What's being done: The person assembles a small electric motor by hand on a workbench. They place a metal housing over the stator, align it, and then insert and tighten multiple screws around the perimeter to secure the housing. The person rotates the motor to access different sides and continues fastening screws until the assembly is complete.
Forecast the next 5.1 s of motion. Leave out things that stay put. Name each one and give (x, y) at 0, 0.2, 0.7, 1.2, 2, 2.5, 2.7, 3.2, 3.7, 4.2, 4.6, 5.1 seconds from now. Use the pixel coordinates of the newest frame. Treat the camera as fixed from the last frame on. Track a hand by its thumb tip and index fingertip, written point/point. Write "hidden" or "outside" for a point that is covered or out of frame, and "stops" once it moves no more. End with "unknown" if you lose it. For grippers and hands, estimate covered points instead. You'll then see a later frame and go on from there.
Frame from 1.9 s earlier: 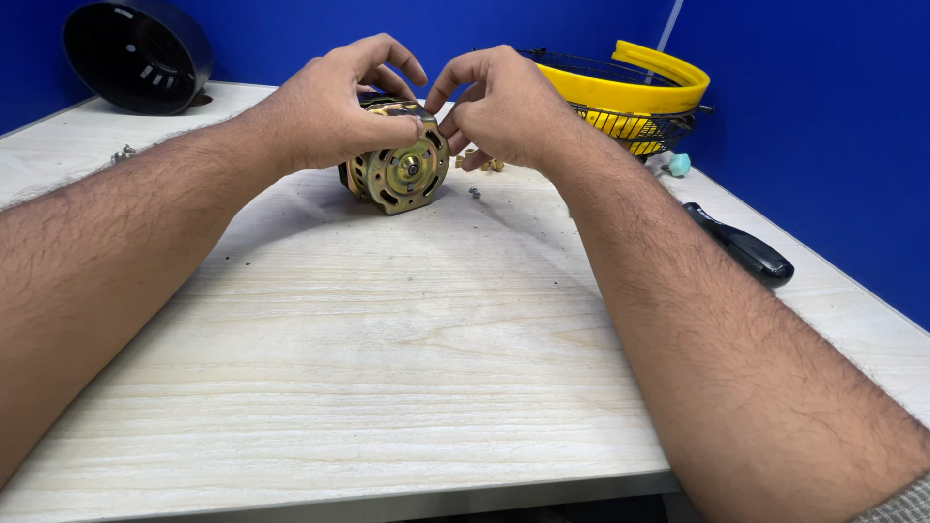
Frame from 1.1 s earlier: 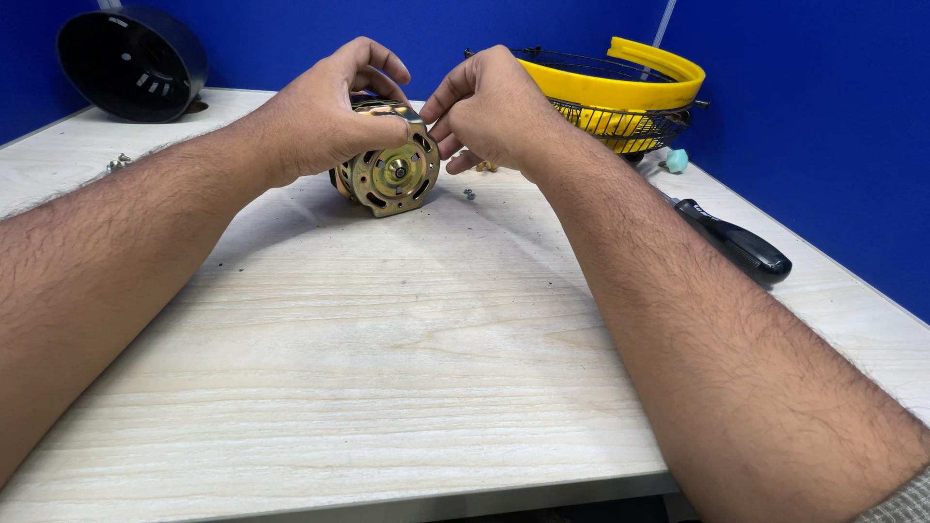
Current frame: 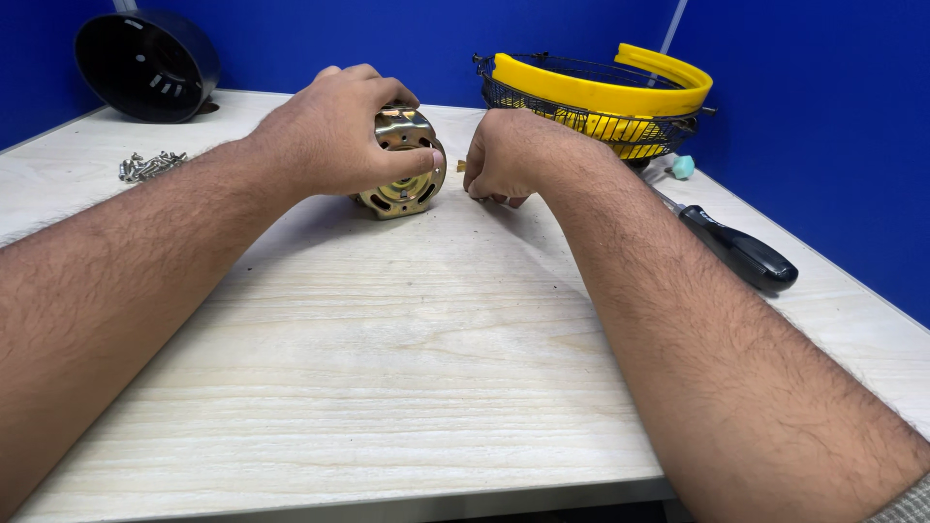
brass-coloured electric motor: (397, 163) (402, 163) (407, 142) (393, 153) (382, 156) stops
left hand: (431, 167)/(399, 103) (439, 167)/(404, 110) (424, 124)/(377, 93) (405, 141)/(387, 102) (397, 142)/(392, 111) (406, 147)/(396, 111) stops
right hand: (476, 197)/(475, 188) (482, 198)/(480, 188) (480, 189)/(481, 185) (456, 136)/(464, 140) (430, 116)/(429, 117) (423, 115)/(421, 112) (421, 114)/(421, 113) (416, 113)/(423, 109) (422, 110)/(422, 117) (423, 118)/(418, 122) stops

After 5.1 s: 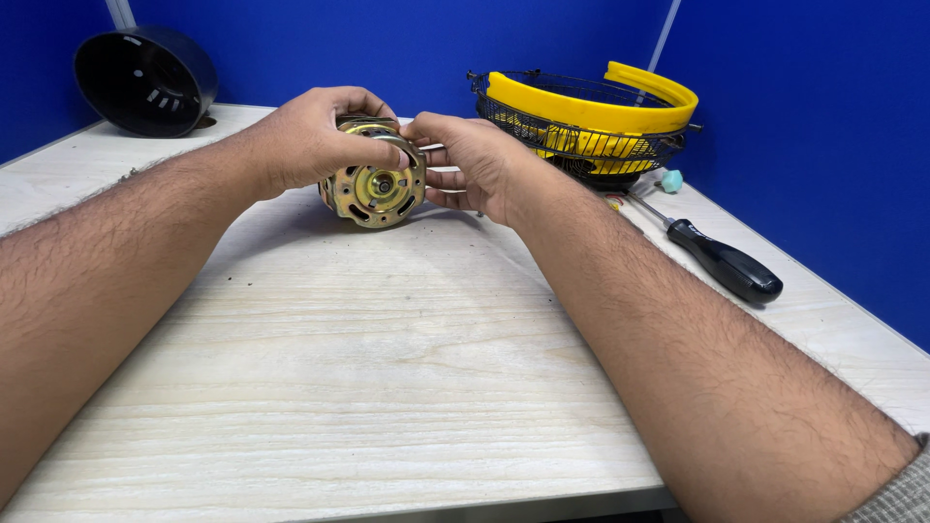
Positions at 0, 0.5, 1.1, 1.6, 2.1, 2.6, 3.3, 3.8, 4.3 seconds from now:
right hand: (411, 132)/(406, 148) (416, 137)/(407, 149) (425, 141)/(414, 149) (429, 151)/(412, 137) (434, 142)/(404, 135) (426, 136)/(408, 138) (439, 147)/(405, 137) stops

